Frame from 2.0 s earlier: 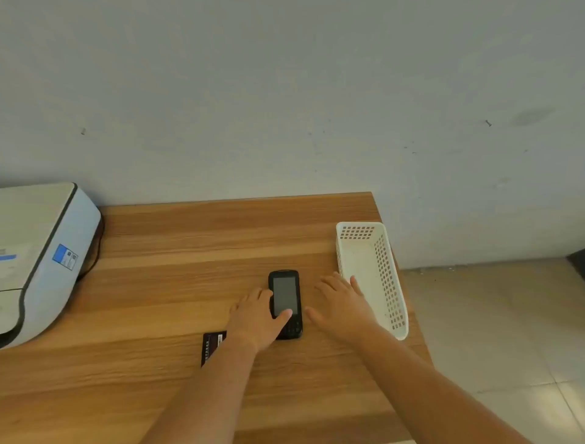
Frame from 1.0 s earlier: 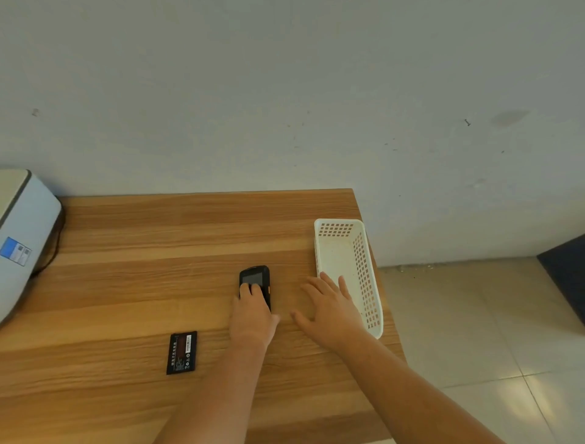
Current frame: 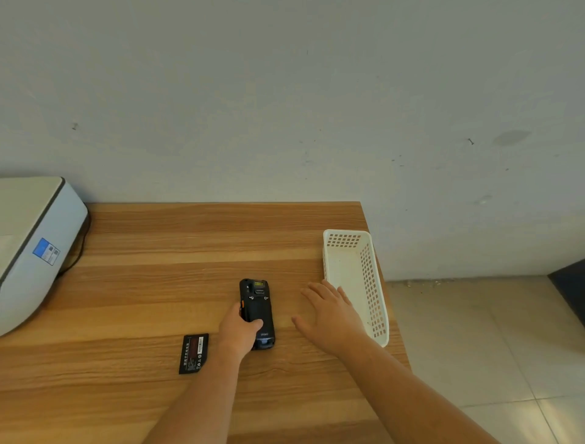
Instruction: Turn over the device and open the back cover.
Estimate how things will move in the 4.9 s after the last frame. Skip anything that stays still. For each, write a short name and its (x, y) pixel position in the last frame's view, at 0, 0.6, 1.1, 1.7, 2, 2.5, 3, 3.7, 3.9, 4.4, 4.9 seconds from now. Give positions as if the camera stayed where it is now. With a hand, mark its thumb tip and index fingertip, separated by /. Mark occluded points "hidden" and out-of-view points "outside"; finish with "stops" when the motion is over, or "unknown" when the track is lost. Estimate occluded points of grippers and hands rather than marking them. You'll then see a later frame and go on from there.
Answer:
left hand: (261, 321)/(253, 306) (271, 329)/(262, 318) (267, 317)/(253, 310) (246, 313)/(234, 299) (247, 308)/(240, 294) (252, 296)/(254, 290) stops
right hand: (294, 312)/(302, 281) (296, 309)/(304, 279) (290, 306)/(297, 278) (267, 319)/(273, 293) (271, 312)/(277, 293) (277, 297)/(274, 291) (273, 295)/(272, 293) (278, 303)/(276, 294) (277, 299)/(275, 292) stops

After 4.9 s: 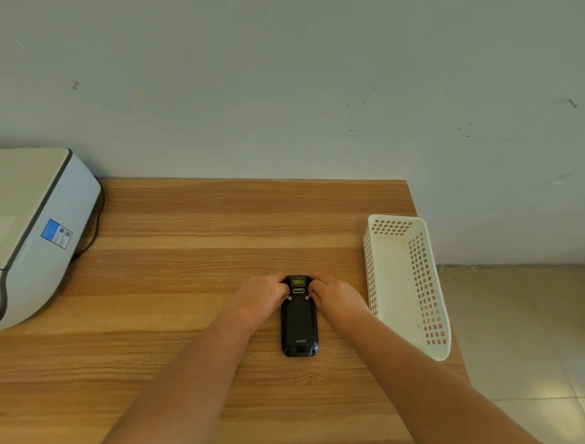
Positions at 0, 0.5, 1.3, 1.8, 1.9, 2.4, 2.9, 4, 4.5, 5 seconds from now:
left hand: (286, 291)/(287, 285) (283, 294)/(286, 285) (287, 299)/(285, 280) (284, 292)/(289, 286) (285, 292)/(290, 286) (285, 291)/(288, 285) (285, 285)/(287, 287) (284, 296)/(286, 299) (282, 295)/(287, 298) (305, 327)/(284, 279)
right hand: (315, 293)/(308, 282) (312, 288)/(308, 284) (310, 295)/(307, 296) (308, 294)/(309, 282) (308, 294)/(309, 282) (308, 294)/(309, 282) (308, 295)/(309, 282) (309, 295)/(309, 283) (310, 295)/(309, 283) (298, 310)/(304, 288)

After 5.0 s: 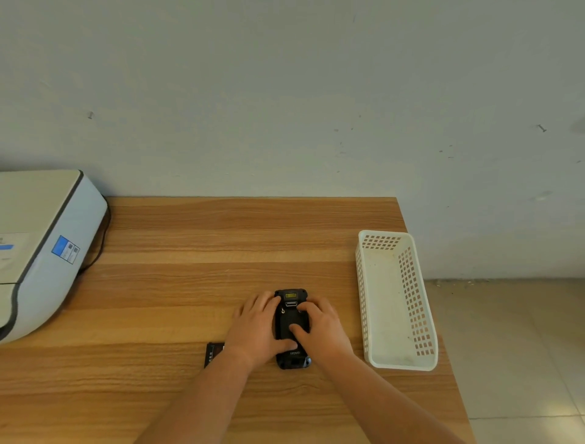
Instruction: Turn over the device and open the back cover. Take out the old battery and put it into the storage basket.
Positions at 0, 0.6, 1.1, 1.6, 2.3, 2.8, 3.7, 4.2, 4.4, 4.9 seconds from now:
black back cover: (291, 333) (286, 339) (285, 331) (283, 330) (280, 328) (299, 321) (322, 336) (338, 352) stops
left hand: (298, 338)/(279, 292) (290, 360)/(276, 296) (287, 363)/(268, 305) (288, 363)/(267, 309) (266, 354)/(252, 309) (263, 329)/(254, 309) (269, 338)/(260, 325) (268, 335)/(261, 320) (262, 334)/(256, 322) (257, 332)/(251, 324)
right hand: (292, 322)/(298, 301) (280, 323)/(292, 304) (275, 329)/(292, 304) (274, 329)/(294, 301) (276, 326)/(294, 303) (293, 317)/(309, 296) (322, 337)/(331, 317) (308, 319)/(320, 296) (287, 326)/(300, 301) (276, 337)/(295, 309)

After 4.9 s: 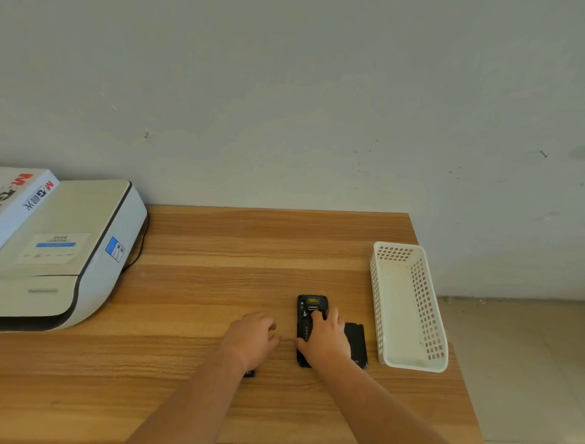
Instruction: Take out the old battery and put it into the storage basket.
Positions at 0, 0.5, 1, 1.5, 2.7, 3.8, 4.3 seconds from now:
black labeled battery: (307, 330) (311, 338) (309, 337) (310, 338) (311, 331) (404, 303) (393, 312)
left hand: (282, 329)/(276, 322) (280, 328)/(274, 321) (285, 327)/(278, 320) (287, 329)/(281, 320) (286, 329)/(279, 319) (314, 329)/(308, 326) (297, 337)/(290, 334)
right hand: (298, 335)/(314, 312) (313, 347)/(307, 316) (314, 352)/(306, 323) (314, 350)/(306, 322) (303, 338)/(320, 316) (392, 309)/(409, 289) (385, 317)/(398, 302)

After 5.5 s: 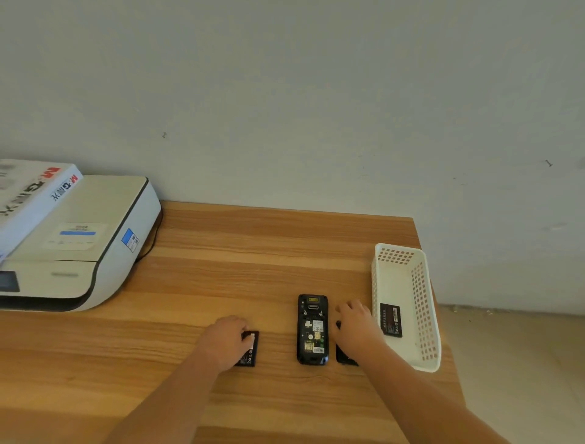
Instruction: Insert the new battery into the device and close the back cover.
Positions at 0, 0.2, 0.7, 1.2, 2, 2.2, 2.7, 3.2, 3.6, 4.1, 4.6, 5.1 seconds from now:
black labeled battery: (247, 349) (247, 349) (244, 348) (247, 351) (316, 334) (318, 334) (319, 329) (316, 329) (314, 330) stops
left hand: (253, 331)/(250, 327) (246, 332)/(245, 323) (242, 366)/(251, 325) (248, 361)/(254, 326) (311, 349)/(315, 318) (316, 352)/(317, 327) (314, 344)/(316, 324) (301, 341)/(309, 318) (294, 348)/(308, 331) (309, 335)/(308, 311) (309, 341)/(311, 326) (299, 328)/(294, 314)
right hand: (333, 317)/(335, 303) (328, 321)/(331, 306) (328, 331)/(331, 320) (328, 333)/(331, 322) (328, 336)/(330, 326) (331, 335)/(331, 328) (332, 336)/(332, 330) (333, 337)/(327, 324) (332, 352)/(318, 328) (329, 346)/(319, 315) (338, 342)/(341, 311) (348, 339)/(346, 320)

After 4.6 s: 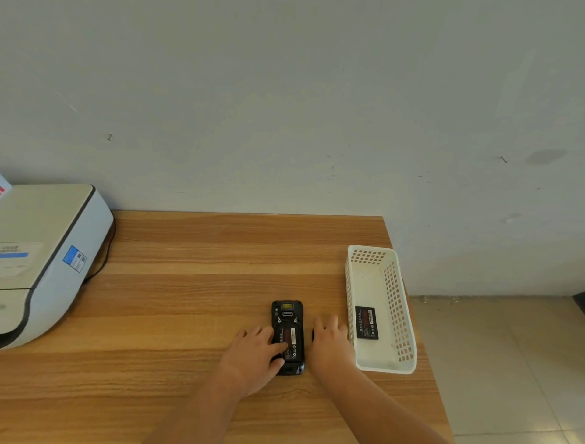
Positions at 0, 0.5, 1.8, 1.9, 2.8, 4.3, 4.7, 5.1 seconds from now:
black back cover: (314, 336) (321, 362) (290, 332) (290, 333) (289, 342) stops
left hand: (284, 356)/(286, 338) (272, 342)/(267, 327) (280, 327)/(278, 323) (280, 327)/(277, 324) (282, 336)/(274, 327) (287, 345)/(283, 322) (280, 324)/(270, 314) (278, 323)/(270, 328)
right hand: (315, 351)/(316, 319) (325, 347)/(322, 327) (294, 330)/(295, 307) (293, 332)/(295, 309) (291, 338)/(293, 310) (290, 343)/(293, 322) (297, 322)/(306, 306) (295, 323)/(303, 318)

